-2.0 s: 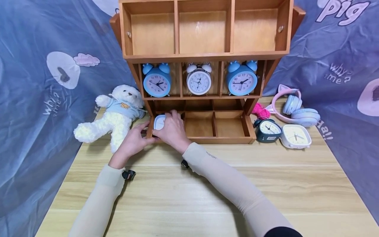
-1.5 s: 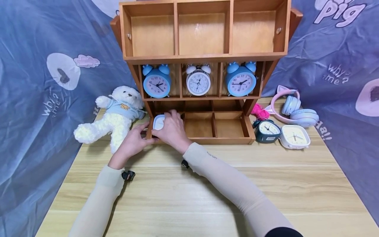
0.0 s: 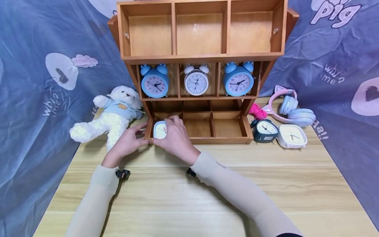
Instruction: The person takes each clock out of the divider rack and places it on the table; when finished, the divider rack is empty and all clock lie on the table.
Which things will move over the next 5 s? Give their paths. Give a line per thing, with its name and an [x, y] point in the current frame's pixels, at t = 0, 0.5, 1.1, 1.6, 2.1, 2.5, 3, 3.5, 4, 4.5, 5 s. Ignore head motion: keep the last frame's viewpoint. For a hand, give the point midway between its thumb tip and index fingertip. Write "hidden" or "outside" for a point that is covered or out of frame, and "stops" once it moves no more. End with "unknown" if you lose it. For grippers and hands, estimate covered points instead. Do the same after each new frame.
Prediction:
light blue square alarm clock: [163, 130] [161, 139] [161, 149] [161, 151] [161, 155] [162, 156] [162, 156] [162, 158] stops
right hand: [160, 131] [158, 141] [158, 149] [158, 152] [158, 156] [158, 157] [158, 156] [161, 153] [167, 145] [176, 127] [187, 115]

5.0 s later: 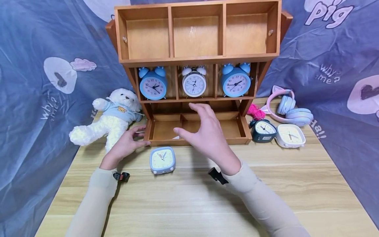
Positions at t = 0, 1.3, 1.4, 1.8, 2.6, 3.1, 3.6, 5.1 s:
right hand: [185, 116] [235, 90] [237, 89] [243, 87] [243, 83] stops

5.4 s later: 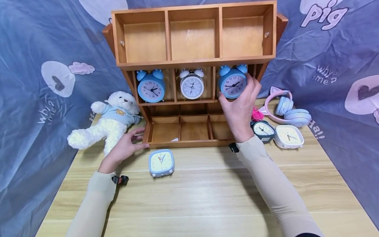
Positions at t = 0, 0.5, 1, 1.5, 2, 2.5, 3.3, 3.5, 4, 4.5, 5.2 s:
blue twin-bell alarm clock: [233, 84] [234, 84] [235, 85] [237, 89] [238, 95] [234, 103] [227, 118] [225, 121] [216, 132] [205, 144] [196, 157]
right hand: [239, 81] [239, 81] [240, 82] [243, 86] [243, 92] [239, 101] [232, 118] [230, 121] [220, 133] [208, 144] [198, 158]

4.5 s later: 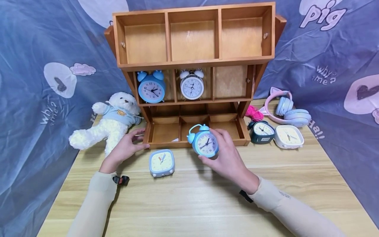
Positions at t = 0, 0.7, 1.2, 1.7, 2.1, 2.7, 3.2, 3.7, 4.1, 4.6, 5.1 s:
blue twin-bell alarm clock: [205, 144] [196, 157] [194, 160] stops
right hand: [208, 144] [198, 158] [197, 161] [195, 161] [195, 161] [195, 162] [193, 162] [194, 159] [194, 153] [194, 145] [194, 137]

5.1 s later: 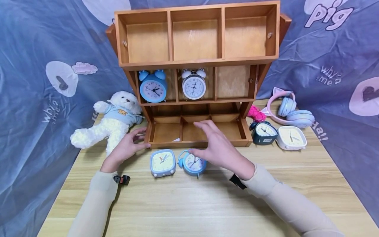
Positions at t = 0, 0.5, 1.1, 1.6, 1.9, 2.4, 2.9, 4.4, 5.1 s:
right hand: [195, 138] [191, 121] [197, 104] [198, 95] [197, 91] [196, 86] stops

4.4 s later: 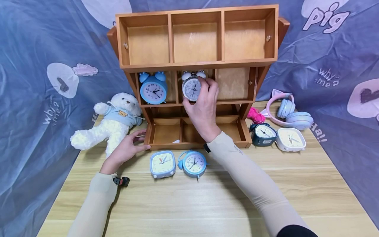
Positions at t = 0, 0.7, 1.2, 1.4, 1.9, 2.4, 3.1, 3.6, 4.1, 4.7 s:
white twin-bell alarm clock: [193, 88] [192, 88] [192, 88] [192, 88] [194, 90] [196, 93] [199, 99] [203, 104] [208, 113] [213, 122]
right hand: [195, 86] [194, 85] [195, 85] [195, 86] [197, 89] [198, 91] [201, 98] [206, 104] [210, 112] [216, 122]

